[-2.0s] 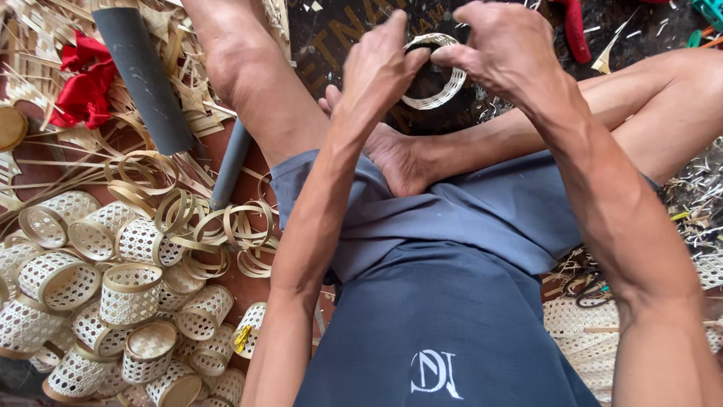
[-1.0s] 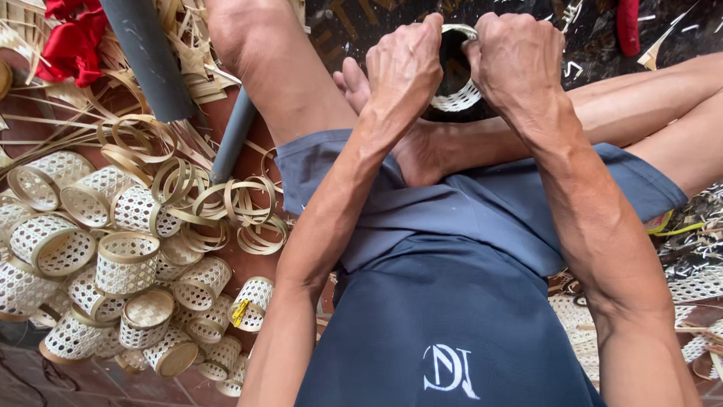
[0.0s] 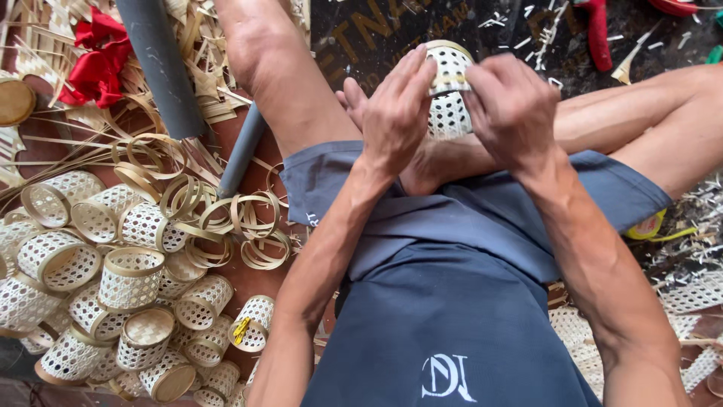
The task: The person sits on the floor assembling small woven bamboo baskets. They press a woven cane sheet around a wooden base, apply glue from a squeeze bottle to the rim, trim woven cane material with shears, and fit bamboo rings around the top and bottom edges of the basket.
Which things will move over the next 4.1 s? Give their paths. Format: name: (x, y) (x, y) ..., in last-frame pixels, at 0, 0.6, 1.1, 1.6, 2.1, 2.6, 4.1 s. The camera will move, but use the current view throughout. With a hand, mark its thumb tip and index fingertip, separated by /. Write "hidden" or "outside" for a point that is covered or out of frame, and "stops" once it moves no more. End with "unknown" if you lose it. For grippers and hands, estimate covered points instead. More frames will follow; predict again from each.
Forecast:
woven bamboo basket cylinder: (448, 88) (452, 114) (450, 105) (452, 114) (449, 113) (452, 111) (445, 127)
left hand: (428, 85)/(431, 61) (442, 128)/(428, 109) (437, 111)/(422, 96) (437, 90)/(439, 82) (426, 101)/(423, 92) (430, 101)/(419, 61) (421, 126)/(426, 118)
right hand: (467, 89)/(470, 78) (474, 92)/(481, 86) (459, 71)/(463, 50) (468, 76)/(470, 79) (471, 103)/(481, 95) (477, 100)/(482, 68) (482, 124)/(486, 80)

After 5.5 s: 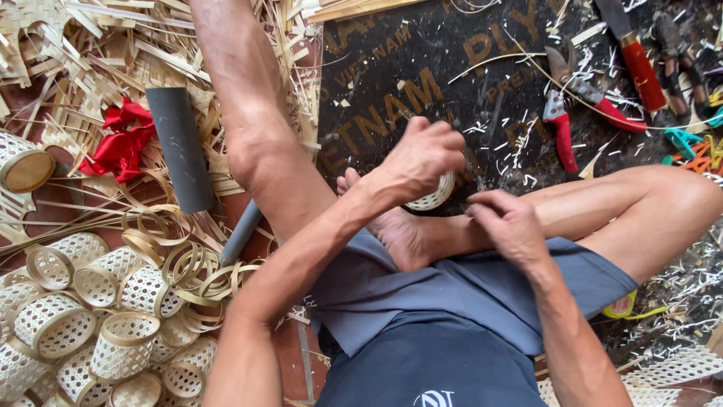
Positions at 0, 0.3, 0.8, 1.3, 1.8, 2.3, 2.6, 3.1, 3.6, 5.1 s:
woven bamboo basket cylinder: (430, 187) (431, 153) (438, 171) stops
narrow gray plastic pipe: (241, 233) (241, 233) (241, 233) (264, 187) (288, 219) (280, 210) (443, 195) (521, 314) (457, 226) (478, 299)
flat bamboo strip: hidden hidden outside (491, 5) (604, 82) (553, 158) (584, 268) (465, 333) (489, 290) (464, 306)
left hand: (445, 172)/(451, 174) (464, 198)/(464, 194) (187, 146)/(152, 133) (258, 200)/(238, 184) (283, 209)/(260, 197) (289, 227)/(293, 206) (406, 258)/(437, 210) (453, 330)/(479, 322) (425, 256)/(443, 222) (449, 293)/(461, 311)
right hand: (474, 207)/(471, 200) (499, 62)/(497, 59) outside (333, 118)/(300, 159) (360, 174)/(311, 230) (591, 161)/(571, 164) (644, 275)/(623, 257) (668, 241)/(630, 230) (537, 366)/(520, 326) (481, 312)/(479, 262)

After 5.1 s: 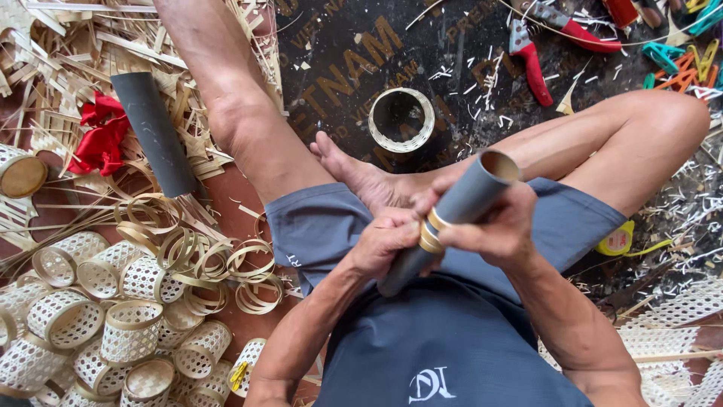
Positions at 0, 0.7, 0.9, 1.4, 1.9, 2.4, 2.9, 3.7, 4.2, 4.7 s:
narrow gray plastic pipe: (443, 220) (197, 174) (212, 157) stops
flat bamboo strip: (432, 232) (349, 167) (381, 169) (322, 194) (336, 144) (344, 151) (334, 169) (325, 184) (323, 186) (374, 152)
dark metal pliers: (650, 9) (650, 9) (650, 9) (650, 9) (536, 95) (465, 148) (455, 171) (431, 194) (429, 202) (498, 138)
left hand: (418, 223)/(435, 243) (193, 166)/(202, 170) (202, 157)/(198, 152) (284, 227)/(305, 200) (357, 146)/(364, 135) (389, 142)/(388, 123) (385, 166)/(382, 154) (367, 184)/(361, 178) (370, 193)/(363, 185) (263, 185)/(269, 182)
right hand: (443, 229)/(439, 180) (340, 211)/(338, 198) (364, 200)/(368, 187) (352, 174)/(326, 148) (344, 191)/(322, 123) (464, 168)/(468, 154) (438, 188)/(459, 187) (415, 215)/(424, 207) (415, 219)/(428, 212) (479, 157)/(472, 155)

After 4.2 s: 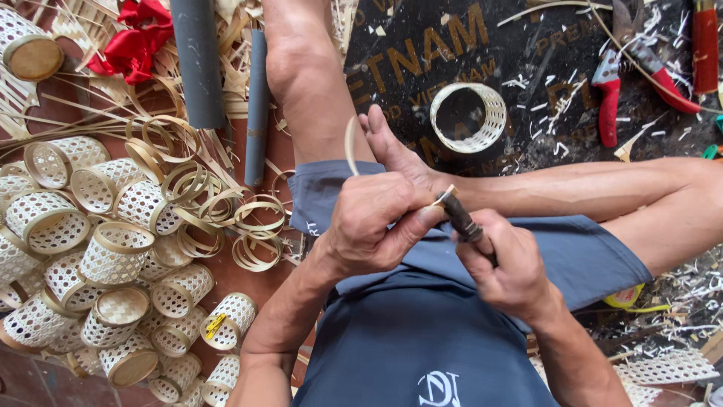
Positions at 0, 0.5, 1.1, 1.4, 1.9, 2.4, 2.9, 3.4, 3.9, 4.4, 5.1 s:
flat bamboo strip: (390, 190) (447, 169) (382, 164) (399, 171) (401, 180) (404, 187) (392, 179) (389, 181) (411, 197) (402, 204) (432, 158)
dark metal pliers: (468, 226) (555, 184) (528, 212) (526, 209) (503, 222) (483, 236) (487, 215) (491, 221) (485, 239) (479, 250) hidden
left hand: (437, 212)/(434, 203) (321, 167)/(328, 166) (424, 181)/(435, 158) (463, 193)/(471, 171) (465, 214)/(461, 193) (449, 225)/(451, 200) (455, 202)/(447, 191) (445, 203)/(445, 189) (452, 231)/(453, 217) (447, 246)/(435, 232) (465, 188)/(482, 156)
right hand: (459, 243)/(475, 241) (541, 201)/(531, 195) (508, 217)/(529, 200) (498, 212)/(535, 194) (490, 235)/(510, 232) (480, 261)/(480, 259) (470, 232)/(484, 224) (472, 253)/(484, 237) (480, 266)/(471, 251) (482, 277)/(471, 269) outside

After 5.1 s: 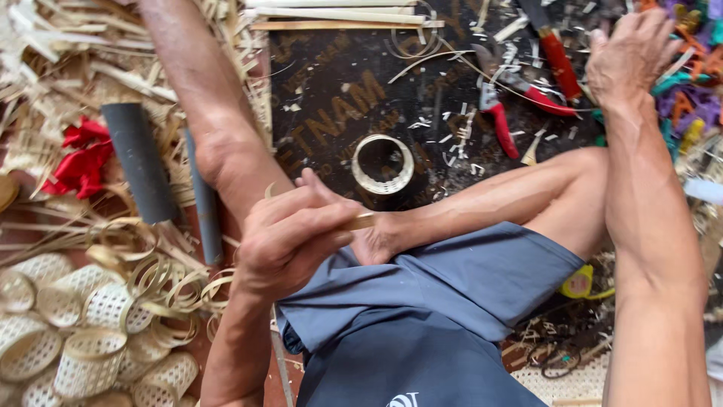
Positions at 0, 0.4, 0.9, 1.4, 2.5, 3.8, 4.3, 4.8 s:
flat bamboo strip: (316, 217) (344, 205) (349, 243) (357, 271) (414, 307) (291, 56) (301, 65) (284, 78)
red-handled knife: (550, 45) outside (407, 276) (415, 305) (394, 311) (387, 36) (393, 50) (398, 64)
left hand: (354, 234)/(353, 208) (370, 220)/(373, 191) (365, 261)/(378, 233) (362, 297)/(379, 266) (364, 257)/(366, 243) (290, 33)/(294, 49) (296, 43)/(301, 53) (299, 76)/(294, 88)
right hand: (594, 41)/(617, 29) (537, 16)/outside (458, 288)/(411, 240) (465, 318)/(422, 263) (431, 320)/(406, 260) (438, 56)/(451, 2) unknown

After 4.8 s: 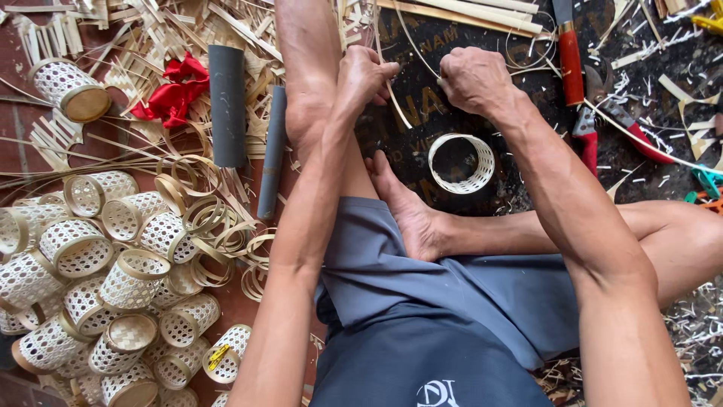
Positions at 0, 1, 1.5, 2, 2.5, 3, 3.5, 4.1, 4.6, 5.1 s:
flat bamboo strip: (382, 62) (405, 55) (420, 114) (498, 202) (484, 264) (485, 234) (467, 145) (468, 143) (468, 143) (462, 145)
thin bamboo sliver: (416, 47) (472, 54) hidden hidden hidden hidden hidden hidden hidden hidden
left hand: (397, 63)/(387, 74) (408, 52)/(413, 60) (415, 100)/(432, 101) (417, 189)/(437, 198) (377, 243)/(388, 250) (402, 241)/(408, 243) (426, 217)/(445, 199) (425, 216)/(446, 197) (453, 194)/(449, 190) (430, 203)/(431, 197)
right hand: (442, 82)/(451, 76) (489, 96)/(494, 92) (492, 182)/(499, 162) (622, 183)/(604, 164) (596, 246)/(574, 233) (597, 251)/(575, 241) (471, 224)/(469, 210) (470, 221)/(467, 206) stops

